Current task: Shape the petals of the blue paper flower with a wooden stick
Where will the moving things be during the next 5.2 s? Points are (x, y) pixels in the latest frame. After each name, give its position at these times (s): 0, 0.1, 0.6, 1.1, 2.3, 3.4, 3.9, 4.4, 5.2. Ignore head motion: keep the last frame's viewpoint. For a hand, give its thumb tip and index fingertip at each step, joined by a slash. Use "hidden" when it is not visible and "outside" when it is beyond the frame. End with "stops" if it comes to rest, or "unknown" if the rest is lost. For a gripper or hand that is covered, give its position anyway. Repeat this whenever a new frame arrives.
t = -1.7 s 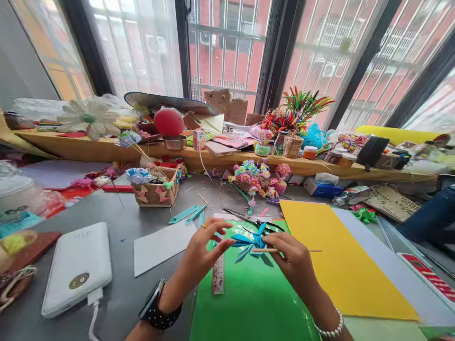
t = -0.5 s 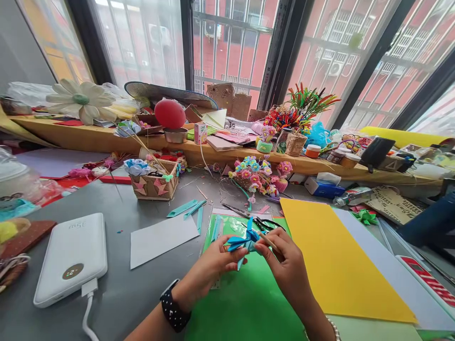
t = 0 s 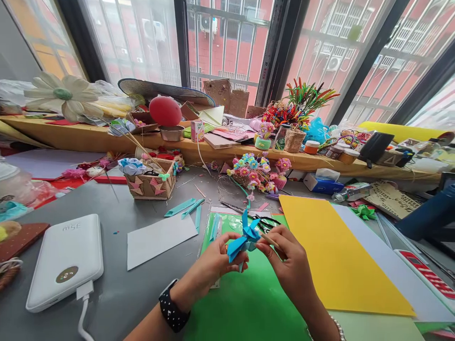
blue paper flower: (247, 239) (247, 239) (247, 239) (247, 240) (246, 253) (252, 256) (251, 241) (245, 241) (238, 248)
thin wooden stick: (274, 245) (276, 249) (276, 246) (274, 244) (286, 255) (279, 254) (282, 249) (276, 253) (272, 258)
left hand: (252, 251)/(245, 242) (252, 252)/(244, 241) (253, 253)/(244, 242) (251, 258)/(246, 244) (242, 261)/(243, 254) (242, 263)/(246, 258) (244, 249)/(237, 225) (245, 244)/(243, 236) (238, 246)/(240, 237)
right hand: (260, 243)/(258, 248) (261, 243)/(258, 247) (262, 241)/(260, 246) (261, 241)/(258, 245) (255, 245)/(256, 248) (253, 269)/(246, 247) (252, 252)/(254, 237) (247, 250)/(251, 239) (242, 262)/(247, 255)

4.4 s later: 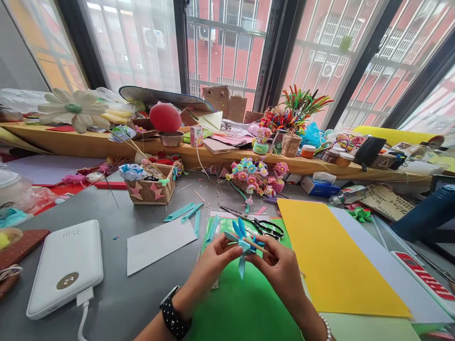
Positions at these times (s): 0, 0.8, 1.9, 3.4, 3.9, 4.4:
blue paper flower: (244, 244) (236, 251) stops
thin wooden stick: (274, 256) (270, 261) (269, 269) (270, 269) (270, 269) (274, 266)
left hand: (243, 247)/(242, 239) (236, 250)/(239, 240) (238, 241)/(235, 240) (235, 239)/(234, 244) (237, 239)/(235, 245) (237, 238)/(232, 243)
right hand: (246, 253)/(250, 243) (241, 265)/(245, 259) (249, 261)/(244, 254) (247, 260)/(244, 257) (248, 259)/(244, 258) (253, 257)/(247, 252)

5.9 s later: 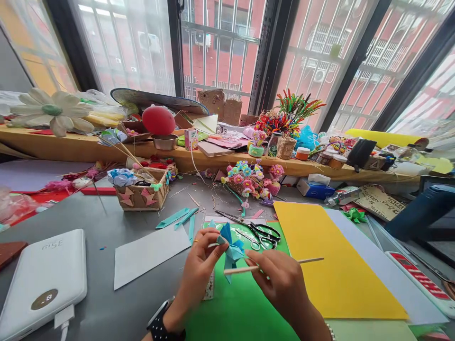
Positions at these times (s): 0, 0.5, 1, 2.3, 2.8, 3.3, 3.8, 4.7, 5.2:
blue paper flower: (232, 249) (232, 234) (235, 235) (238, 252) (235, 257) (234, 263) (235, 263) (246, 242) (247, 246)
thin wooden stick: (274, 265) (277, 262) (278, 262) (270, 262) (269, 265) (271, 265) (267, 259) (275, 252) (274, 249)
left hand: (226, 242)/(225, 246) (226, 246)/(224, 243) (229, 249)/(227, 252) (231, 240)/(237, 242) (233, 246)/(238, 238) (235, 248)/(232, 247) (239, 250)/(238, 250) (243, 256)/(245, 259) (246, 257)/(244, 262)
right hand: (251, 263)/(247, 254) (259, 248)/(249, 252) (257, 251)/(252, 253) (253, 255)/(253, 262) (247, 263)/(252, 267) (248, 266)/(254, 269) (246, 263)/(247, 265) (256, 250)/(257, 256) (257, 248)/(259, 256)

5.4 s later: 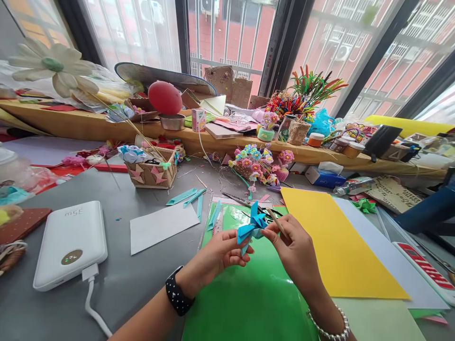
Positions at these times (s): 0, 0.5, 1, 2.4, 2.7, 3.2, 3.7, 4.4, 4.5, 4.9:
blue paper flower: (254, 225) (251, 223) (249, 223) (252, 225) (245, 232) (245, 231) (241, 240) (242, 234) (242, 233) (242, 230)
thin wooden stick: (281, 229) (275, 229) (280, 227) (289, 242) (289, 246) (288, 247) (282, 249) (280, 255) (281, 254) (277, 253)
left hand: (253, 236)/(251, 242) (250, 237)/(250, 240) (249, 233)/(249, 236) (243, 239)/(237, 216) (243, 239)/(248, 239) (242, 238)/(246, 238) (240, 236)/(246, 238) (242, 242)/(251, 244) (242, 244)/(251, 246) (242, 247)/(251, 248)
right hand: (264, 227)/(266, 235) (275, 222)/(259, 225) (273, 227)/(267, 221) (262, 232)/(258, 235) (255, 238)/(249, 239) (252, 240)/(248, 242) (250, 242)/(249, 244) (250, 242)/(252, 247) (249, 244)/(251, 246) (251, 243)/(247, 250)

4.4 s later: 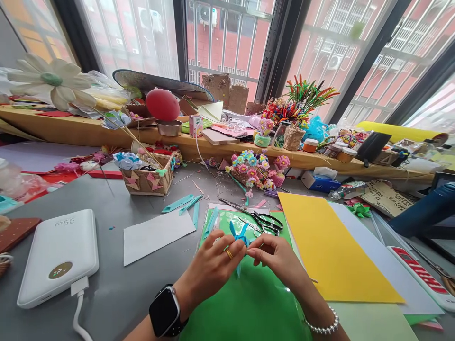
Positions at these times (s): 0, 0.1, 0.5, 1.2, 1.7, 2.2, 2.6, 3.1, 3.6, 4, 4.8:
blue paper flower: (239, 242) (239, 240) (239, 237) (237, 245) (233, 254) stops
thin wooden stick: (277, 262) (278, 262) (274, 261) (267, 257) (266, 259) (265, 259) (265, 260) (263, 260) stops
left hand: (239, 250)/(248, 252) (239, 252)/(248, 254) (239, 256)/(248, 256) (220, 214)/(235, 218) (237, 229)/(247, 247) (238, 229)/(244, 255) (237, 231)/(243, 258) (235, 232)/(248, 254) (236, 229)/(243, 256) (237, 230)/(243, 259) (235, 230)/(250, 240)
right hand: (247, 250)/(249, 255) (246, 252)/(248, 254) (248, 250)/(244, 258) (252, 249)/(249, 257) (248, 256)/(241, 259) (248, 252)/(241, 254) (248, 254)/(240, 252) (246, 254)/(239, 256) (241, 259)/(238, 261) stops

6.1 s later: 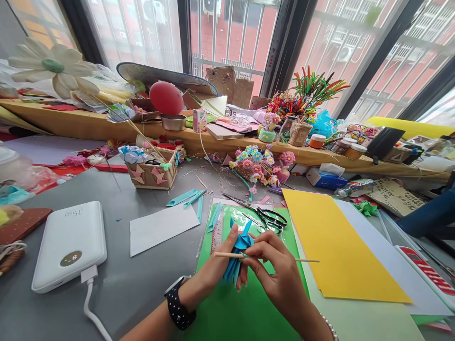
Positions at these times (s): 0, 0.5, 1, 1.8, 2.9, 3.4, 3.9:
blue paper flower: (239, 251) (239, 250) (237, 245) (251, 231) (256, 230) (254, 228) (248, 226)
thin wooden stick: (267, 258) (268, 258) (276, 263) (280, 246) (290, 259) (287, 257) (292, 247)
left hand: (241, 225)/(246, 276) (238, 225)/(247, 273) (232, 217)/(254, 241) (249, 245)/(252, 223) (260, 250)/(256, 253) (259, 249)/(254, 246) (247, 242)/(246, 225)
right hand: (249, 254)/(245, 258) (249, 255)/(246, 260) (250, 261)/(251, 254) (263, 237)/(261, 244) (268, 242)/(263, 245) (264, 240)/(260, 244) (264, 237)/(262, 231)

